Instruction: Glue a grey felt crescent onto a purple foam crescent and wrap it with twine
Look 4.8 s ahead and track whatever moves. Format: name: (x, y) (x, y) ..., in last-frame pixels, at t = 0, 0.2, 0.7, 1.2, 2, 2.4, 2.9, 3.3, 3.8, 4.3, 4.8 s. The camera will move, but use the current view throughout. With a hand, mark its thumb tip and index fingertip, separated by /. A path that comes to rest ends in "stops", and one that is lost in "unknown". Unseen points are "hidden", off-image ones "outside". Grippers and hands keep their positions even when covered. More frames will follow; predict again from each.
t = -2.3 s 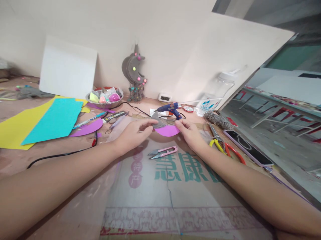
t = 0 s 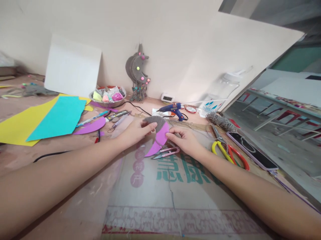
blue hot glue gun: (173, 107) (173, 107) (173, 107) (172, 108) (185, 104) (188, 130) (181, 136) (179, 137) stops
right hand: (165, 134)/(167, 139) (167, 132)/(168, 137) (184, 120)/(183, 114) (174, 115)/(176, 113) (179, 110)/(177, 112) (180, 134)/(179, 138) (174, 140)/(179, 144) (173, 142)/(178, 143) (172, 142)/(174, 141) stops

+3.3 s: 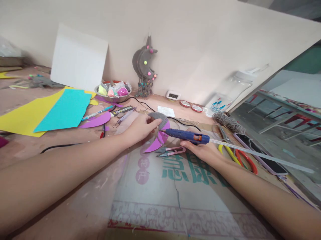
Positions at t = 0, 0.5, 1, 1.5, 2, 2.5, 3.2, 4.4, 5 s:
blue hot glue gun: (189, 136) (188, 137) (188, 137) (188, 137) (189, 136) (191, 135) (192, 133) (195, 129) (194, 128)
right hand: (180, 141)/(185, 142) (179, 141)/(181, 140) (179, 141)/(179, 141) (178, 141)/(180, 141) (178, 140)/(179, 139) (180, 139)/(185, 141) (182, 136)/(182, 135) (184, 132)/(182, 129) (184, 132)/(183, 129)

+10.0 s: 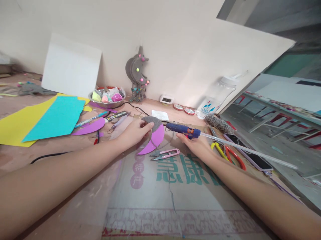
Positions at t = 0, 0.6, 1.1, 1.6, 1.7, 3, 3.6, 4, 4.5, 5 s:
purple and grey crescent: (157, 135) (158, 135) (157, 132) (156, 129) (157, 128) (154, 127) (155, 127) (158, 132) (158, 135) (156, 135)
blue hot glue gun: (184, 130) (187, 117) (173, 110) stops
strand of twine: (172, 139) (172, 139) (172, 139) (172, 139) (162, 141) (169, 131) (165, 133) (165, 135) (165, 135) (161, 141)
left hand: (155, 123)/(149, 133) (154, 123)/(149, 134) (154, 121)/(149, 132) (153, 117)/(149, 127) (153, 117)/(149, 126) (149, 116)/(147, 126) (149, 117)/(147, 126) (154, 121)/(148, 132) stops
right hand: (178, 132)/(179, 135) (182, 119)/(183, 119) (170, 114)/(175, 115) (167, 131)/(168, 131) (163, 135)/(167, 139) (180, 134)/(182, 136) (174, 131)/(171, 125) (167, 134)/(169, 137) (166, 134)/(166, 128) (162, 142)/(166, 139)

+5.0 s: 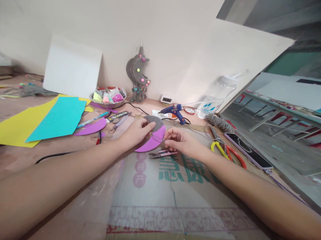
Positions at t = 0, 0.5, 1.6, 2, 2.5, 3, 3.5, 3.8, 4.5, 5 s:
purple and grey crescent: (157, 135) (158, 136) (159, 140) stops
pink thread snips: (164, 154) (171, 148) (173, 146) stops
strand of twine: (163, 140) (167, 132) (168, 132) (168, 132) (168, 132) (167, 135) (171, 128) (172, 128) (166, 136) (167, 135)
left hand: (156, 123)/(151, 132) (157, 124)/(151, 133) (161, 128)/(151, 138) (161, 130)/(151, 138) (160, 130)/(152, 138) (161, 132)/(152, 139) (160, 130)/(152, 137) (160, 129)/(152, 137) (161, 129)/(152, 138) (161, 131)/(154, 139)
right hand: (164, 141)/(167, 139) (170, 132)/(171, 133) (170, 131)/(171, 132) (170, 131)/(170, 132) (169, 134)/(166, 131) (167, 136)/(164, 135) (177, 124)/(173, 121) (177, 127)/(176, 130) (165, 137)/(167, 141) (165, 135)/(169, 142)

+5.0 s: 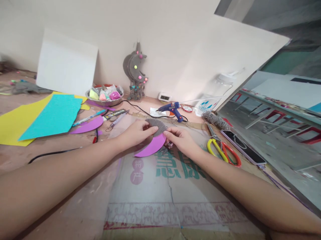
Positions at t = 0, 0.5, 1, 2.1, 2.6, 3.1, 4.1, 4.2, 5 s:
strand of twine: (164, 132) (165, 130) (166, 128) (167, 128) (167, 127) (166, 130) (169, 126) stops
right hand: (163, 132)/(166, 140) (164, 130)/(167, 140) (168, 129)/(169, 122) (168, 129)/(167, 125) (169, 127)/(166, 125) (166, 130)/(164, 134) (174, 124)/(167, 120) (173, 124)/(167, 122) (171, 126)/(165, 123)

